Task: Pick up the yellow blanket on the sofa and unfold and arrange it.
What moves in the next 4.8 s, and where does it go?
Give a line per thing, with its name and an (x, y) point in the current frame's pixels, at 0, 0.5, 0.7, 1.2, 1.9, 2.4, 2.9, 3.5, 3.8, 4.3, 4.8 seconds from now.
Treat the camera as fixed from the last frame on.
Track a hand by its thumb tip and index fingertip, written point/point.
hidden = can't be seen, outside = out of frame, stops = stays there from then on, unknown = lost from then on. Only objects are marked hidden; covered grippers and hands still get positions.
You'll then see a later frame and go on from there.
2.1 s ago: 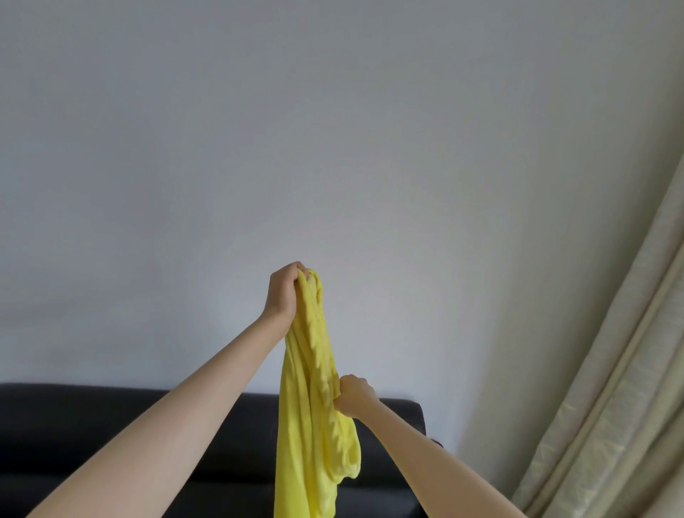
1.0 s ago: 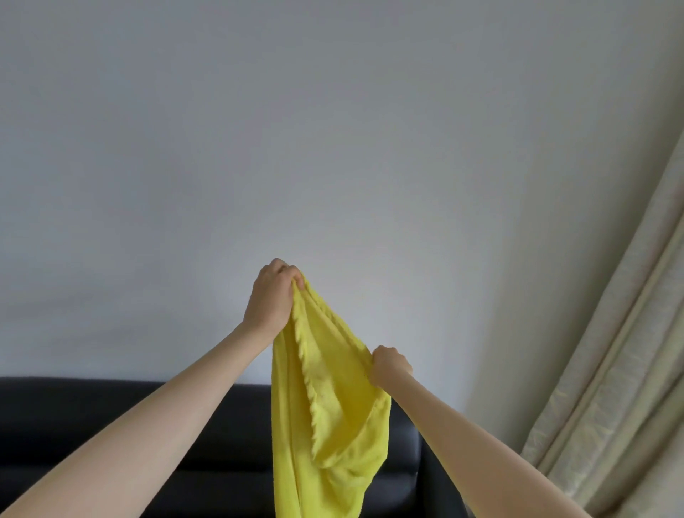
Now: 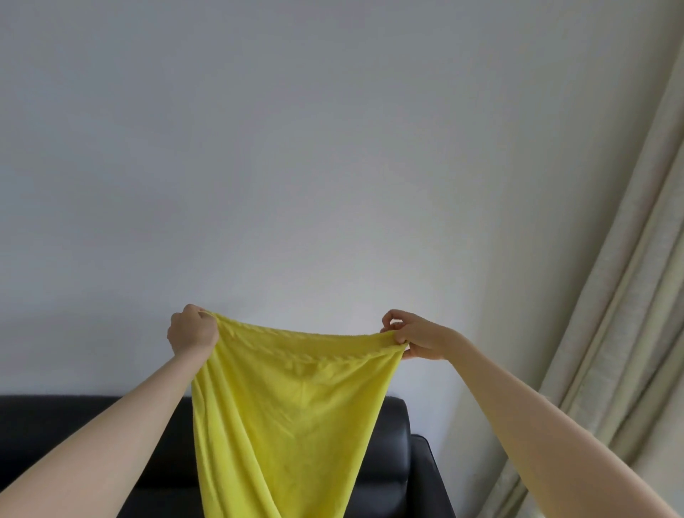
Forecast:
yellow blanket: (289, 422) (293, 420) (293, 420) (303, 392) (323, 377) (322, 390) (351, 404) (331, 413) (315, 399) (301, 378) (320, 359)
left hand: (195, 317)/(199, 317) (189, 320)/(195, 318) (187, 319)/(190, 317) (206, 309)/(221, 305) (219, 280)/(230, 273) (246, 310)/(231, 318) (344, 294)/(340, 294) (330, 280)/(328, 282) (300, 252)/(299, 256) (204, 243)/(206, 244) (178, 246)/(180, 247)
right hand: (405, 346)/(387, 335) (396, 326)/(379, 335) (385, 326)/(376, 337) (409, 261)/(411, 255) (421, 257)/(427, 259) (389, 254)/(394, 253) (334, 312)/(349, 291) (332, 318)/(349, 314) (335, 345)/(327, 349) (396, 313)/(398, 324) (372, 259)/(374, 279)

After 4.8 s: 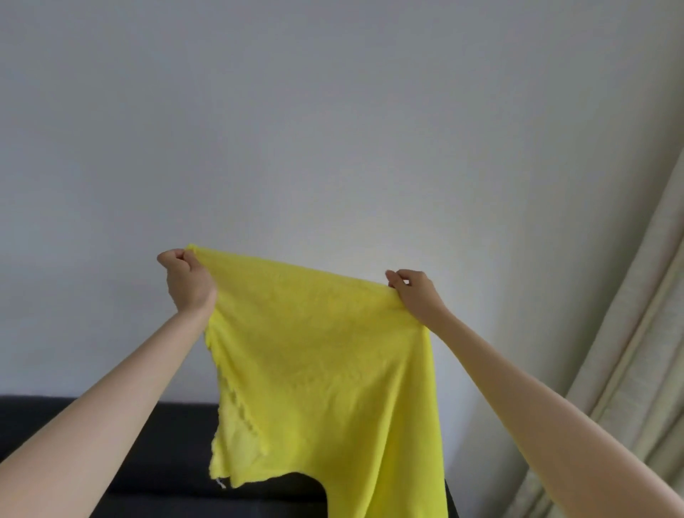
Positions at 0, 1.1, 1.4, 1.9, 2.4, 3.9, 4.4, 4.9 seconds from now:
yellow blanket: (331, 379) (327, 401) (301, 391) (302, 354) (294, 352) (284, 411) (306, 397) (315, 458)
left hand: (184, 254)/(186, 255) (331, 267)/(324, 266) (286, 240)/(281, 241) (193, 237)/(185, 239) (179, 250)/(170, 250) (235, 256)/(249, 239) (166, 282)/(173, 274) (320, 321)/(319, 305)
right hand: (388, 271)/(390, 292) (337, 350)/(332, 342) (328, 425)/(326, 411) (422, 262)/(417, 252) (387, 260)/(387, 265) (343, 389)/(339, 415) (372, 266)/(397, 288) (331, 281)/(366, 291)

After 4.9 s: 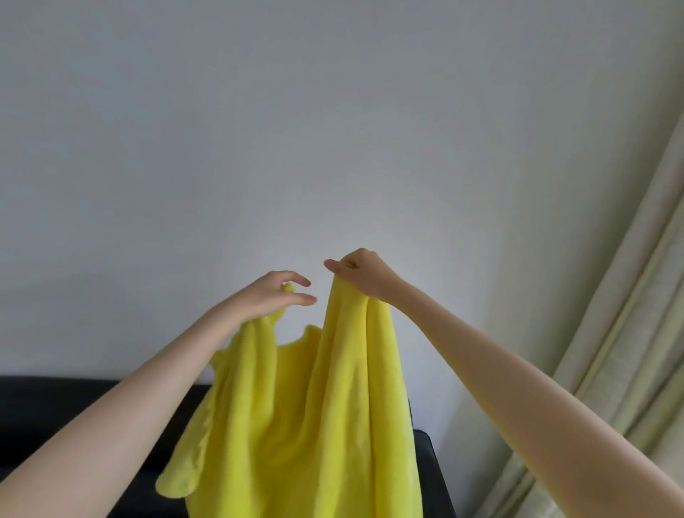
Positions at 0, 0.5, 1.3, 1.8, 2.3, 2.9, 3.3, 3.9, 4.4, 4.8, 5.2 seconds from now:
yellow blanket: (310, 422) (343, 415) (282, 394) (282, 379) (287, 386) (257, 398) (282, 390) (301, 386) (328, 476) (345, 451) (292, 433)
left hand: (316, 299)/(315, 284) (347, 298)/(337, 305) (245, 244)/(243, 250) (216, 261)/(212, 268) (224, 242)/(222, 246) (190, 244)/(187, 247) (158, 265)/(149, 270) (196, 258)/(183, 262) (340, 347)/(324, 326) (323, 303)/(312, 316) (295, 253)/(291, 262)
right hand: (326, 262)/(359, 270) (355, 287)/(388, 298) (337, 349)/(329, 356) (352, 268)/(372, 277) (352, 350)/(351, 340) (396, 364)/(392, 369) (436, 277)/(431, 285) (484, 269)/(473, 274) (353, 289)/(351, 298) (356, 332)/(368, 313) (365, 413)/(364, 382)

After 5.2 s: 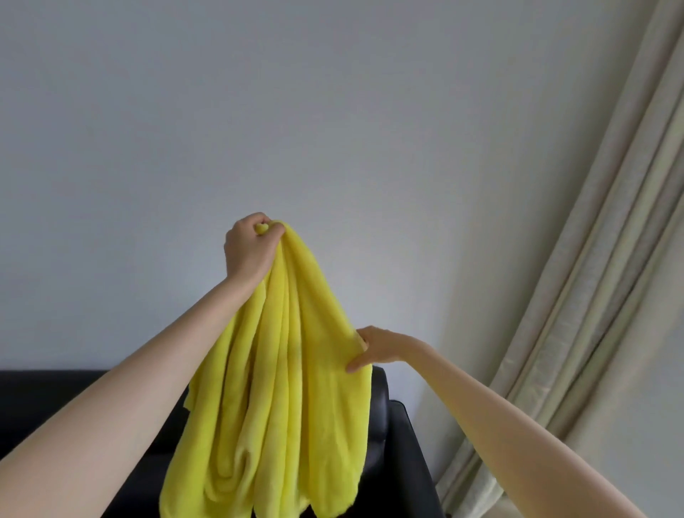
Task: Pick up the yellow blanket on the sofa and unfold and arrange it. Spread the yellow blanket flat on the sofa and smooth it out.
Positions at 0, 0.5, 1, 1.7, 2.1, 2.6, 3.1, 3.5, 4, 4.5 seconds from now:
yellow blanket: (280, 390) (271, 353) (277, 359) (280, 375) (316, 403) (328, 394) (311, 397) (307, 452) outside outside
left hand: (278, 225)/(275, 235) (186, 241)/(182, 249) (182, 254)/(172, 262) (194, 305)/(188, 294) (324, 308)/(309, 299) (318, 288)/(314, 291) (310, 300)/(303, 314) (283, 361)/(278, 369) (256, 512)/(237, 489) (196, 457)/(193, 455)
right hand: (345, 371)/(344, 347) (387, 261)/(396, 259) (402, 298)/(402, 272) (404, 247)/(407, 254) (320, 290)/(335, 281) (370, 292)/(372, 286) (387, 286)/(378, 284) (344, 319)/(355, 334) (337, 426)/(336, 439) (340, 440)/(340, 451)

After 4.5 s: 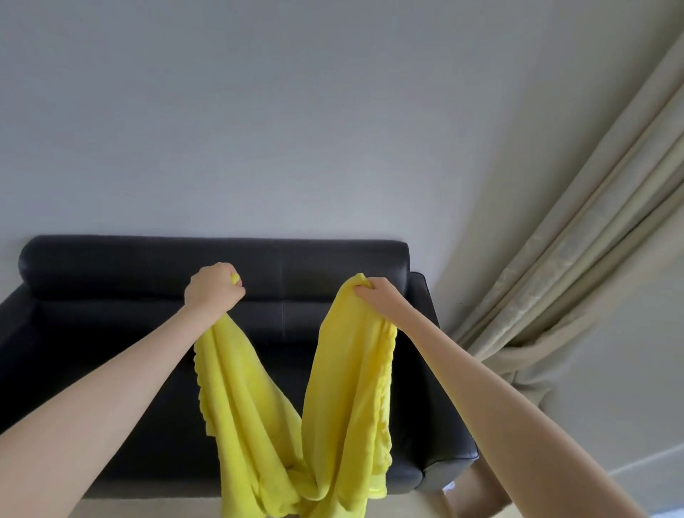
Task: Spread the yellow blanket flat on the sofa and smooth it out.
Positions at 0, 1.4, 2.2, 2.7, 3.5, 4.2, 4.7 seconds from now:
yellow blanket: (315, 449) (322, 368) (310, 364) (316, 373) (338, 403) (344, 412) (347, 415)
left hand: (239, 288)/(237, 286) (364, 321)/(361, 324) (323, 278)/(317, 288) (342, 310)/(335, 307) (384, 342)/(378, 334) (374, 336)/(373, 336) (373, 326)/(379, 327)
right hand: (356, 285)/(356, 294) (364, 354)/(367, 356) (358, 415)/(369, 418) (382, 400)/(389, 403) (402, 430)/(411, 434) (415, 453)/(409, 448) (407, 456)/(409, 463)

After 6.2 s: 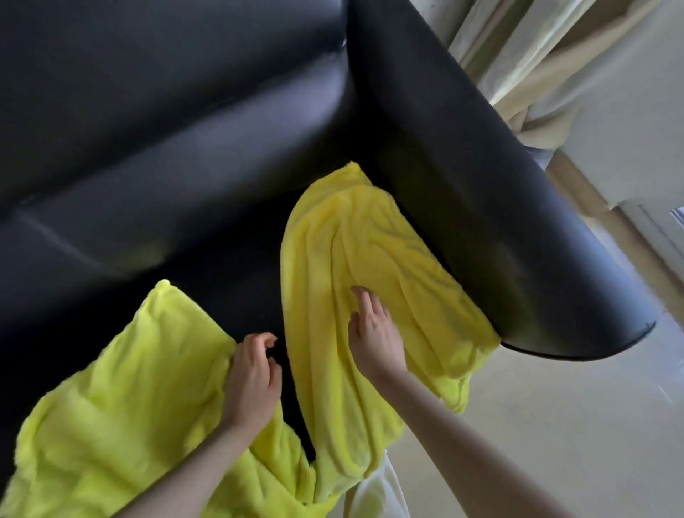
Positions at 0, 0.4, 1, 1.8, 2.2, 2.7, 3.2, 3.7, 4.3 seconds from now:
yellow blanket: (305, 411) (264, 449) (244, 455) (240, 466) (185, 427) (189, 407) (226, 386) (246, 367) (249, 373)
left hand: (270, 359)/(275, 343) (224, 386)/(227, 370) outside (276, 415)/(268, 399) (161, 357)/(170, 338) (122, 327)/(103, 294) (266, 346)/(217, 286) (269, 349)/(221, 280) (268, 342)/(228, 286)
right hand: (356, 311)/(354, 285) (345, 310)/(345, 281) (346, 290)/(351, 270) (273, 332)/(270, 334) (241, 264)/(254, 254) (274, 258)/(277, 231) (329, 205)/(334, 179) (336, 181)/(346, 170) (407, 301)/(420, 279)

